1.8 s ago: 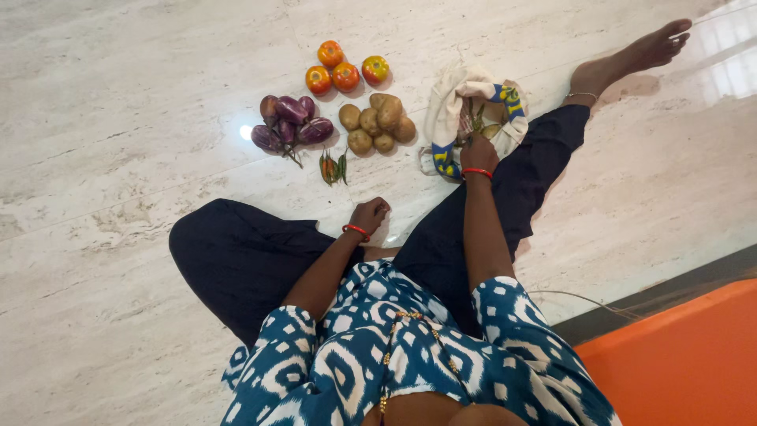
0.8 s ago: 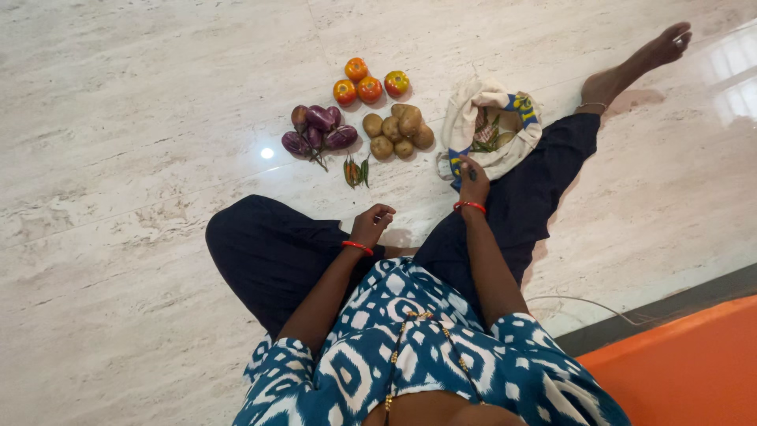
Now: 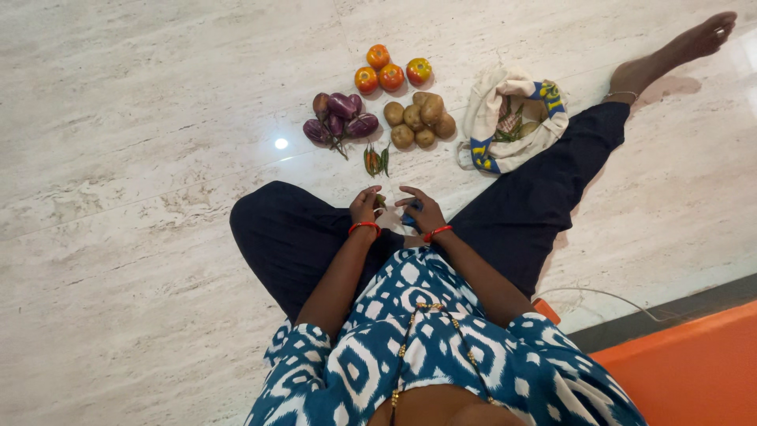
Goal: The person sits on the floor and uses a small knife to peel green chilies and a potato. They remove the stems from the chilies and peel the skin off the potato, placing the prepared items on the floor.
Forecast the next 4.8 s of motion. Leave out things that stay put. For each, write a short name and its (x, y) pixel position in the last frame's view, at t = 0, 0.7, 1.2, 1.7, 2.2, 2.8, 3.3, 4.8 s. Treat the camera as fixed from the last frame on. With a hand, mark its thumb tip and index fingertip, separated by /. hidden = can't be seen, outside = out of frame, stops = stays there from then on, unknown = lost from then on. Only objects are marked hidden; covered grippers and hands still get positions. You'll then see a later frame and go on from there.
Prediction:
small blue cloth: (410, 213) (409, 209) (416, 204) (401, 202) (406, 201) (410, 205) (412, 191) (394, 198)
green chili: (380, 200) (392, 214) (398, 211) (393, 210) (394, 206) (392, 197) (398, 199) (383, 195)
left hand: (375, 190)/(380, 188) (400, 199)/(386, 196) (405, 200)/(397, 194) (396, 197)/(384, 191) (397, 199)/(392, 197) (385, 189)/(385, 188) (391, 193)/(390, 194) (390, 197)/(386, 197)
right hand: (406, 207)/(401, 190) (403, 201)/(397, 200) (410, 194)/(407, 195) (396, 201)/(391, 197) (396, 206)/(395, 202) (399, 193)/(402, 211) (415, 181)/(406, 181) (394, 202)/(390, 185)

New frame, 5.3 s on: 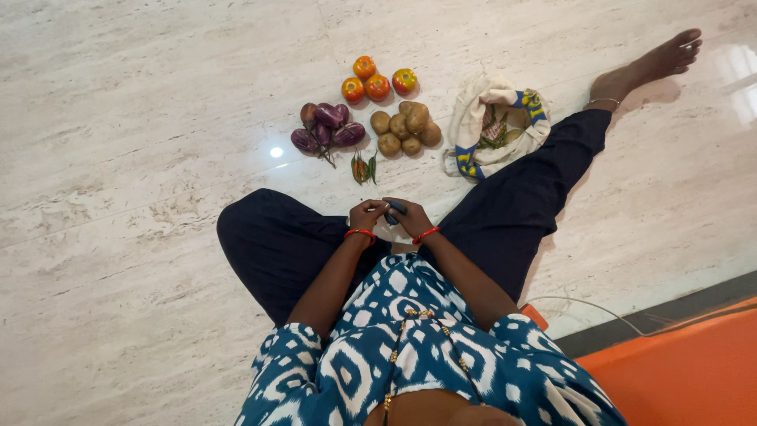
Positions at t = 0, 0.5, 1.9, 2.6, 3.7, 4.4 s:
left hand: (388, 206)/(385, 204) (388, 203)/(387, 202) (366, 193)/(366, 195) (375, 196)/(373, 198) (374, 197)/(369, 190) (394, 212)/(383, 195)
right hand: (390, 212)/(386, 200) (392, 202)/(393, 215) (390, 203)/(396, 219) (387, 209)/(385, 195) (387, 212)/(387, 220) (392, 205)/(385, 205)

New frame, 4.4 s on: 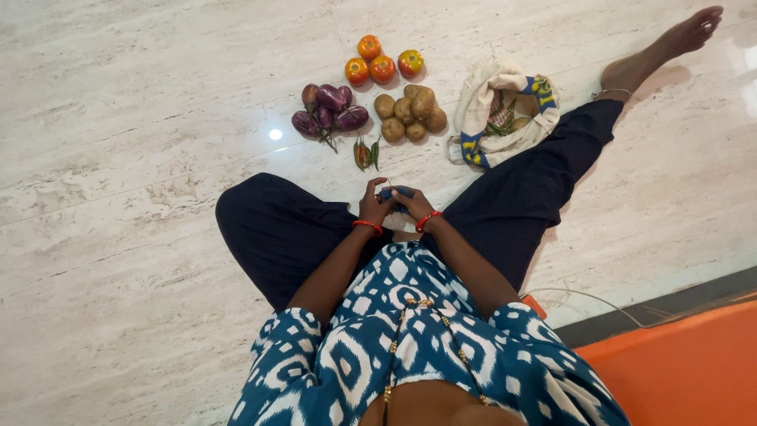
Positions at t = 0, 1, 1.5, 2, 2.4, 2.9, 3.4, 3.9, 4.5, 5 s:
small blue cloth: (400, 195) (407, 193) (434, 174) (403, 194) (404, 194) (401, 198) (393, 203) (399, 195) (403, 195) (395, 198)
green chili: (390, 199) (395, 203) (397, 200) (390, 198) (393, 193) (388, 191) (378, 192) (385, 187) (374, 192) (383, 192)
left hand: (396, 199)/(385, 181) (400, 205)/(392, 183) (397, 202)/(397, 187) (388, 194)/(381, 185) (395, 200)/(390, 182) (386, 186)/(389, 185) (387, 191)/(383, 187) (384, 184)/(385, 183) (368, 179)/(366, 181) (389, 192)/(386, 188)
right hand: (395, 192)/(387, 192) (400, 191)/(401, 188) (427, 165)/(427, 165) (398, 188)/(396, 192) (398, 185)/(394, 190) (393, 187)/(395, 205) (389, 199)/(384, 198) (390, 188)/(394, 202) (394, 188)/(393, 193) (389, 198)/(385, 190)

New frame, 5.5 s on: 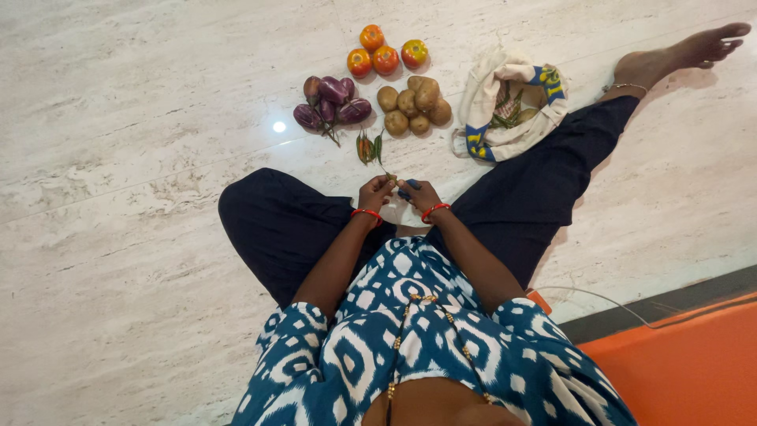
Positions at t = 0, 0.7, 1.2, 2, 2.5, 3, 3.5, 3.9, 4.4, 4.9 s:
small blue cloth: (407, 189) (401, 190) (400, 194) (397, 204) (400, 206) (418, 193) (504, 164) (511, 159) (520, 152) (482, 186)
green chili: (390, 179) (387, 180) (385, 181) (348, 161) (361, 153) (403, 173) stops
green chili: hidden hidden hidden hidden hidden hidden hidden hidden (518, 138) (486, 164)
left hand: (393, 181)/(394, 178) (393, 181)/(389, 181) (388, 180)/(386, 181) (353, 169)/(349, 161) (372, 163)/(364, 160) (439, 269)/(450, 262) (456, 391)/(473, 403) (494, 401)/(504, 393) (421, 175)/(417, 160) (396, 191)/(386, 184)
right hand: (400, 182)/(400, 193) (395, 188)/(392, 182) (390, 193)/(394, 187) (389, 204)/(390, 204) (393, 206)/(395, 205) (411, 185)/(409, 188) (494, 153)/(487, 157) (507, 157)/(514, 135) (513, 141)/(521, 135) (485, 166)/(482, 162)

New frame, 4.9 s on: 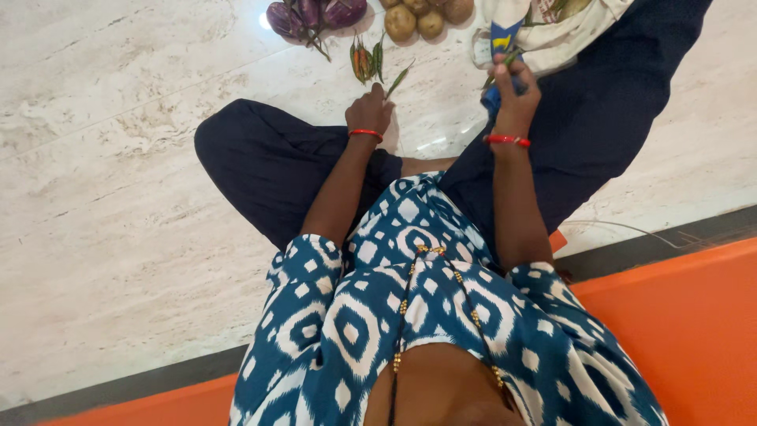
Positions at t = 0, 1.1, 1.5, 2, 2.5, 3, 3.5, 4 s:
small blue cloth: (496, 97) (420, 133) (427, 117) (420, 88) (420, 99) (447, 88) (415, 101) (435, 86)
green chili: (397, 80) (363, 58) stops
green chili: (503, 66) (402, 110) (385, 104) (392, 109) (399, 118) (400, 109) (397, 111) (394, 116)
left hand: (392, 104)/(379, 97) (400, 102)/(409, 98) (369, 91)/(378, 90) (398, 108)/(390, 85) (407, 115)/(400, 89) (397, 105)/(399, 92) (399, 103)/(391, 98) (397, 101)/(403, 98)
right hand: (500, 70)/(497, 63) (406, 120)/(403, 116) (421, 114)/(423, 90) (430, 75)/(429, 62) (409, 97)/(410, 92) (452, 73)/(444, 72) (403, 99)/(406, 100) (430, 70)/(430, 71)

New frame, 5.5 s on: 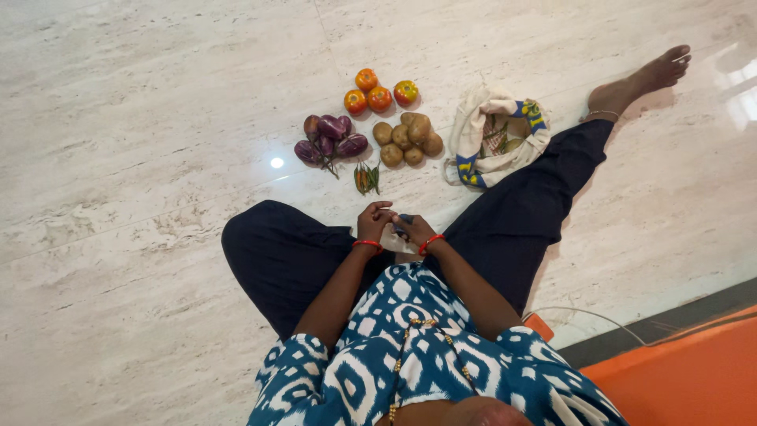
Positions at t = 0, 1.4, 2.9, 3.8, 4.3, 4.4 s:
small blue cloth: (402, 224) (413, 213) (400, 226) (395, 213) (394, 222) (393, 220)
right hand: (394, 218)/(396, 233) (411, 209)/(406, 202) (390, 221)/(397, 229) (400, 217)/(391, 199) (390, 227)/(390, 219) (388, 225)/(390, 219)

